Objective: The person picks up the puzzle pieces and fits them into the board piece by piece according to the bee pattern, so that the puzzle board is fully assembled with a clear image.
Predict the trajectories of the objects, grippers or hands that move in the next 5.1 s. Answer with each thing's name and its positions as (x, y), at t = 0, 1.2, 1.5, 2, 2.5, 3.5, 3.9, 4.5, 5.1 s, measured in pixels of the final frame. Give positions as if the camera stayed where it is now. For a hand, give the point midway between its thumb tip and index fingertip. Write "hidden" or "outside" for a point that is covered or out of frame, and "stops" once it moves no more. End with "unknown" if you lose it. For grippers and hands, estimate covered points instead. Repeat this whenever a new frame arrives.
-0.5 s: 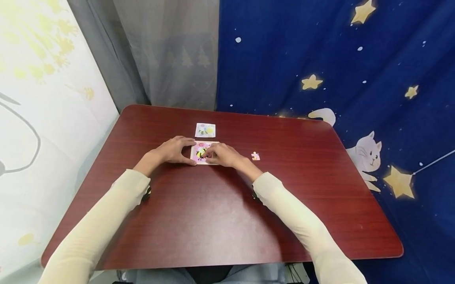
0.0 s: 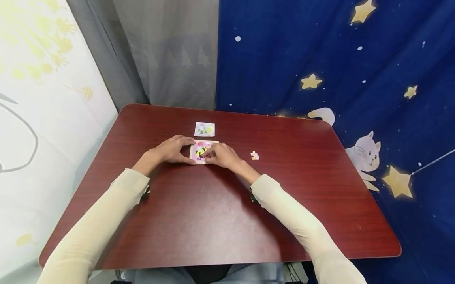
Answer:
small pink jigsaw piece: (255, 155) (255, 155) (255, 155) (255, 155) (255, 155) (252, 157) (243, 156) (232, 156) (222, 155)
right hand: (199, 158) (212, 153) (218, 153) (231, 151) (244, 152) (246, 157) (237, 157) (226, 157) (216, 156)

